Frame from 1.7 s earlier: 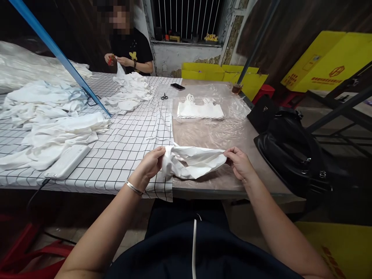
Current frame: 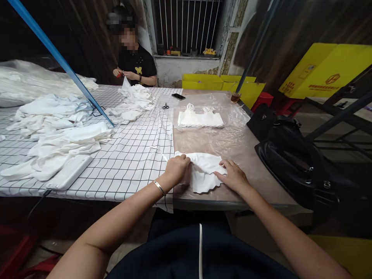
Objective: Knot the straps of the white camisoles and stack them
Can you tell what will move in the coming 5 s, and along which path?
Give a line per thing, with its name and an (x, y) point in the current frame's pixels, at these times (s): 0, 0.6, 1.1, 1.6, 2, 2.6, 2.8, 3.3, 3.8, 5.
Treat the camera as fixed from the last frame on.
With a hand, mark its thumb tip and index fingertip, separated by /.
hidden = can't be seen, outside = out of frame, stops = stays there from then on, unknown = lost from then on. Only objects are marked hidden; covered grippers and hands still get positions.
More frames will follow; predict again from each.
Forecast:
white camisole: (202, 171) (200, 147) (216, 85) (212, 166) (209, 144) (210, 144) (210, 143) (211, 151) (208, 122) (204, 170)
left hand: (189, 162)/(187, 164) (176, 118)/(178, 115) (173, 70)/(174, 70) (181, 171)/(185, 170) (212, 122)/(212, 122) (211, 123)/(212, 124) (210, 125)/(211, 125) (199, 141)/(203, 140) (177, 110)/(180, 109) (203, 201)/(205, 179)
right hand: (217, 170)/(219, 166) (234, 142)/(234, 143) (267, 78)/(267, 86) (249, 171)/(250, 173) (205, 166)/(202, 165) (191, 161)/(191, 162) (187, 161)/(187, 162) (271, 181)/(266, 175) (241, 112)/(244, 113) (186, 129)/(185, 128)

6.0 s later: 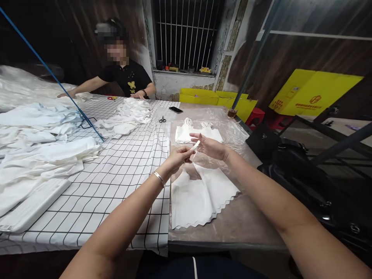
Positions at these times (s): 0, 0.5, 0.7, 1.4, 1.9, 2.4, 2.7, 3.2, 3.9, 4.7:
white camisole: (201, 195) (202, 197) (202, 196) (200, 198) (201, 200) (202, 203) (202, 203) (203, 201) (210, 199) (207, 198)
left hand: (197, 151)/(192, 155) (199, 149)/(199, 145) (203, 146)/(205, 144) (185, 147)/(191, 142) (193, 192)/(187, 190) (195, 188)/(195, 191) (195, 188)/(195, 192) (192, 198)/(193, 187) (179, 229)/(182, 212) (233, 255)/(237, 227)
right hand: (196, 135)/(189, 136) (197, 147)/(193, 159) (197, 149)/(190, 153) (192, 164)/(191, 163) (194, 174)/(196, 171) (199, 183)/(199, 182) (198, 186)/(198, 186) (190, 177)/(190, 172) (245, 201)/(253, 203) (209, 173)/(213, 167)

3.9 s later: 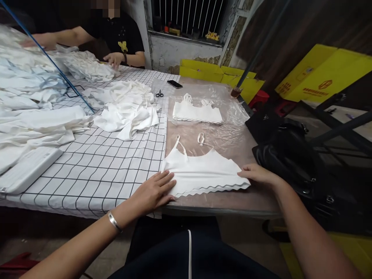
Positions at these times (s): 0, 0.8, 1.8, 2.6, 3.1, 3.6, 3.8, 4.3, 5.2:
white camisole: (203, 173) (200, 172) (195, 171) (204, 179) (203, 176) (205, 173) (203, 174) (200, 175) (199, 176)
left hand: (172, 197)/(176, 183) (219, 217)/(225, 196) (225, 164)/(233, 165) (230, 149)/(236, 149) (222, 141)/(227, 140) (213, 170)/(208, 165) (213, 171)/(212, 168) (215, 167)/(216, 169) (215, 167)/(215, 169)
right hand: (235, 176)/(242, 178) (205, 150)/(210, 145) (244, 181)/(242, 172) (230, 177)/(231, 176) (239, 183)/(233, 187) (233, 152)/(236, 151) (230, 153)/(232, 153) (221, 164)/(220, 165) (221, 163)/(219, 164)

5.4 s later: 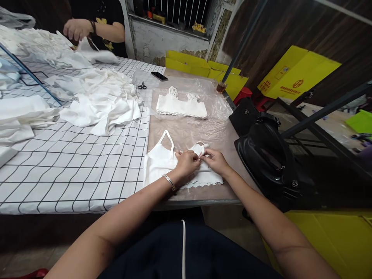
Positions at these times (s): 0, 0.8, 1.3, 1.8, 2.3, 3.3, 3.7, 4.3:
white camisole: (184, 170) (194, 173) (195, 79) (182, 106) stops
white camisole: hidden hidden hidden hidden (113, 114) (181, 147) (180, 147) (177, 163)
left hand: (199, 160)/(200, 163) (148, 163)/(138, 161) (157, 61)/(159, 51) (161, 109)/(163, 107) (128, 104)/(119, 103) (171, 139)/(173, 138) (160, 121)/(163, 124) (170, 156)/(170, 157)
right hand: (199, 157)/(199, 158) (234, 157)/(239, 156) (230, 76)/(235, 73) (202, 112)/(205, 112) (203, 110)/(209, 109) (195, 121)/(193, 128) (201, 144)/(200, 139) (195, 170)/(197, 166)

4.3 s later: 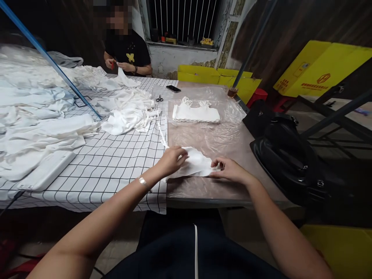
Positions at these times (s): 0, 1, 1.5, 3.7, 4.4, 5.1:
white camisole: (193, 164) (193, 157) (196, 154) (206, 131) (205, 173) (210, 173)
left hand: (187, 158)/(186, 158) (182, 145)/(180, 148) (178, 142)/(177, 141) (170, 130)/(172, 132) (171, 184)/(170, 187) (171, 184)/(172, 185)
right hand: (210, 170)/(213, 167) (214, 147)/(212, 152) (217, 128)/(218, 129) unknown

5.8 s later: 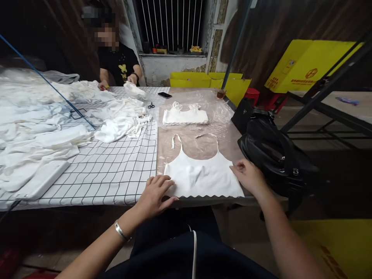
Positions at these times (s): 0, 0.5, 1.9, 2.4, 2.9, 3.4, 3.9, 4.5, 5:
white camisole: (202, 177) (195, 176) (194, 171) (192, 178) (198, 178) (198, 177) (198, 176) (197, 174) (194, 170)
left hand: (174, 196)/(174, 185) (180, 209)/(181, 183) (179, 139)/(191, 140) (185, 171)/(179, 166) (184, 169)/(183, 170) (183, 168)/(180, 172) (183, 168)/(180, 171) (168, 181)/(164, 177) (158, 164)/(147, 166)
right hand: (231, 165)/(235, 166) (179, 140)/(181, 139) (181, 190)/(182, 194) (192, 154)/(194, 154) (185, 162)/(186, 162) (184, 165)/(182, 167) (178, 161)/(181, 162) (222, 160)/(233, 159) (227, 167)/(231, 174)

